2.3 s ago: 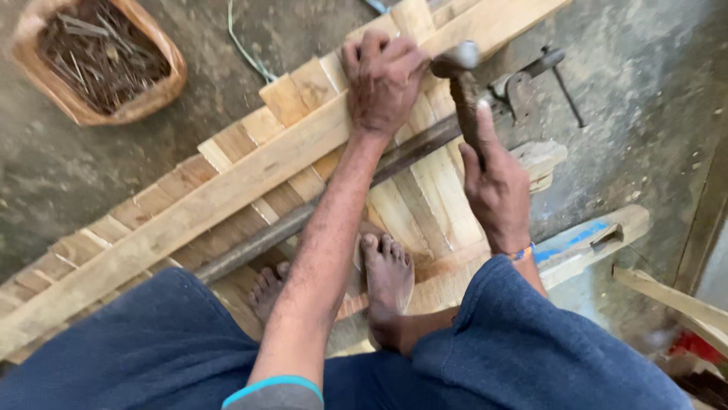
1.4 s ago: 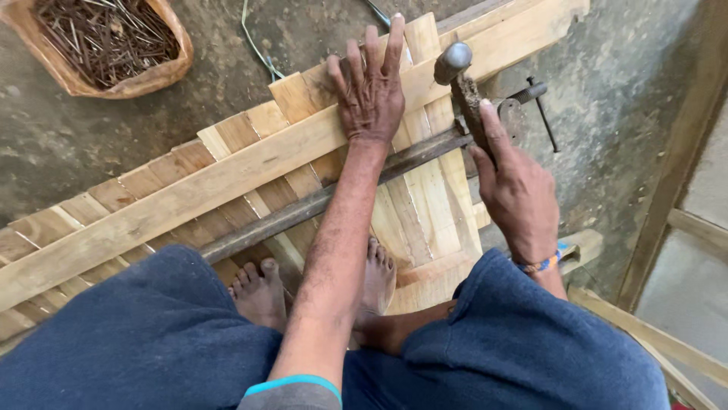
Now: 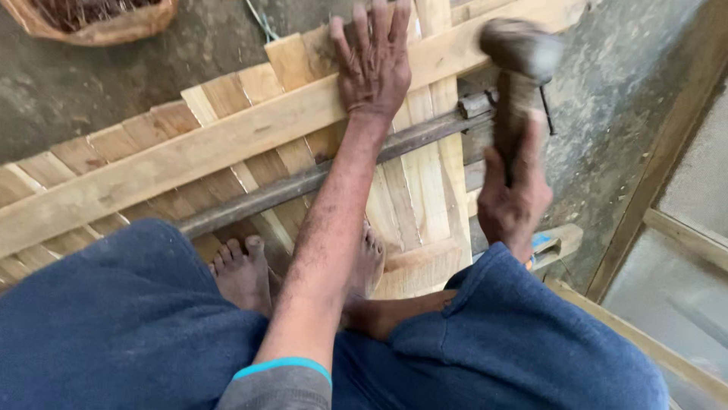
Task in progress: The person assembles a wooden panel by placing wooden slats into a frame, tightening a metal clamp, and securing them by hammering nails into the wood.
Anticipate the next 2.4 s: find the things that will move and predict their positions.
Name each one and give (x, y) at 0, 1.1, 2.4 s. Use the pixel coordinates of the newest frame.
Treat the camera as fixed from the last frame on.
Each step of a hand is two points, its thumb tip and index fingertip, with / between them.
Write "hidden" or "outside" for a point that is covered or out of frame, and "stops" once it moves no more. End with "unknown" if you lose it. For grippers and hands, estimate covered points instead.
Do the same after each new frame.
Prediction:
hammer with a rough dark handle: (515, 93) (465, 101) (440, 201)
left hand: (390, 43)/outside (387, 50)/outside (288, 50)/(274, 22)
right hand: (481, 153)/(519, 120) (469, 151)/(494, 112) (429, 222)/(437, 206)

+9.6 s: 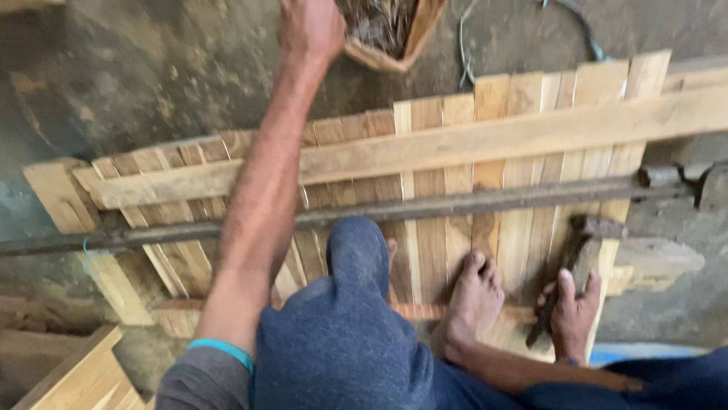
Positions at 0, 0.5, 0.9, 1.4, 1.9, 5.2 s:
orange-brown container of nails: (381, 25) (372, 41) stops
left hand: (328, 15)/(330, 11) (330, 9)/(319, 5) (349, 18)/(346, 11) (353, 20)/(355, 28) (345, 22)/(348, 24) unknown

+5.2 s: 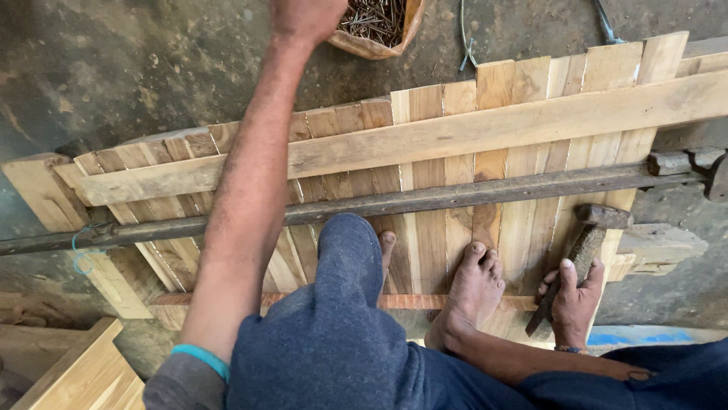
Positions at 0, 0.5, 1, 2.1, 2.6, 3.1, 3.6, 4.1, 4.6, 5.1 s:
hammer with a rough dark handle: (586, 247) (587, 246) (588, 245) (608, 254) (608, 254) (608, 254) (608, 254) (608, 254) (608, 254) (704, 238)
right hand: (566, 261)/(575, 258) (566, 261)/(574, 259) (573, 264)/(582, 258) (518, 238)/(513, 234) (530, 239)/(525, 230) (528, 242)/(530, 229) (533, 235)/(537, 231) (554, 234)/(555, 229) (545, 273)/(569, 275) (635, 270)/(655, 269)

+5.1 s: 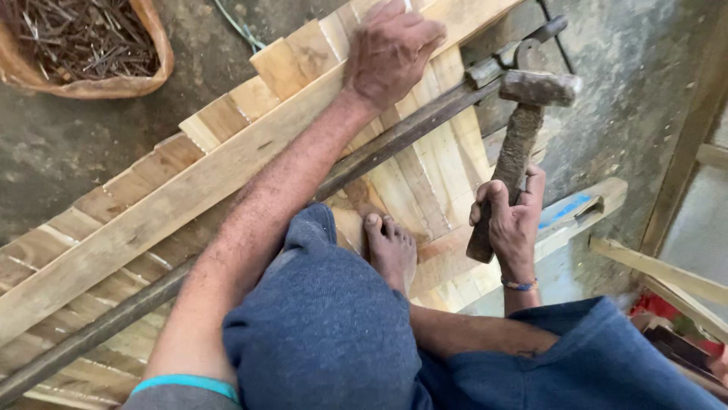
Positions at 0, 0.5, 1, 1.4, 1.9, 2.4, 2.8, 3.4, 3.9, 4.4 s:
hammer with a rough dark handle: (521, 137) (511, 69) (482, 72) (479, 77) (485, 72) (556, 112) (537, 132) (514, 78) (482, 74) (479, 75)
left hand: (442, 36)/(437, 34) (443, 34)/(436, 32) (441, 38)/(430, 39) (439, 37)/(435, 32) (362, 59)/(352, 56) (421, 70)/(407, 63) (427, 42)/(421, 49) (444, 39)/(434, 37) (443, 36)/(435, 36) (361, 76)/(347, 71)
right hand: (492, 184)/(507, 174) (495, 126)/(540, 94) (480, 126)/(523, 87) (478, 130)/(515, 82) (477, 129)/(510, 85) (522, 160)/(578, 127) (510, 179)/(554, 145) (493, 132)/(537, 96) (482, 130)/(515, 86) (481, 128)/(521, 95)

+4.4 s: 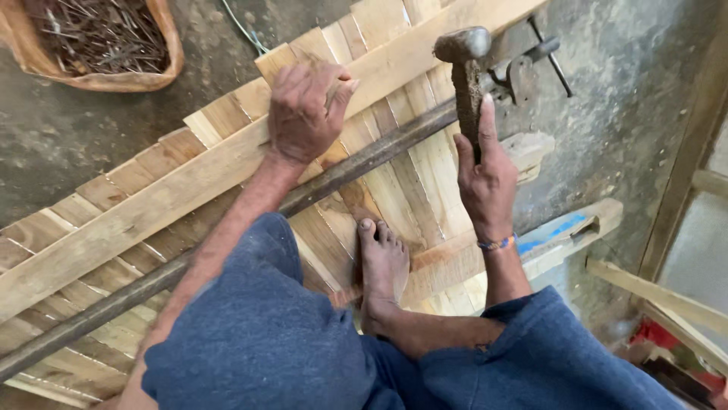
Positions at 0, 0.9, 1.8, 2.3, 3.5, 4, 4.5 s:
hammer with a rough dark handle: (466, 84) (457, 100) (463, 101) (455, 91) (457, 104) (378, 202) (370, 227)
small bunch of nails: hidden hidden hidden hidden hidden (274, 136) (315, 190)
left hand: (357, 82)/(344, 77) (350, 91)/(337, 92) (353, 86)/(337, 88) (352, 84)/(337, 85) (354, 91)/(338, 92) (239, 93)/(289, 108) (256, 142)/(353, 134)
right hand: (471, 137)/(507, 105) (452, 151)/(481, 114) (463, 149)/(502, 120) (459, 141)/(503, 109) (462, 154)/(504, 115) (394, 237)/(397, 192) (394, 215)/(396, 200)

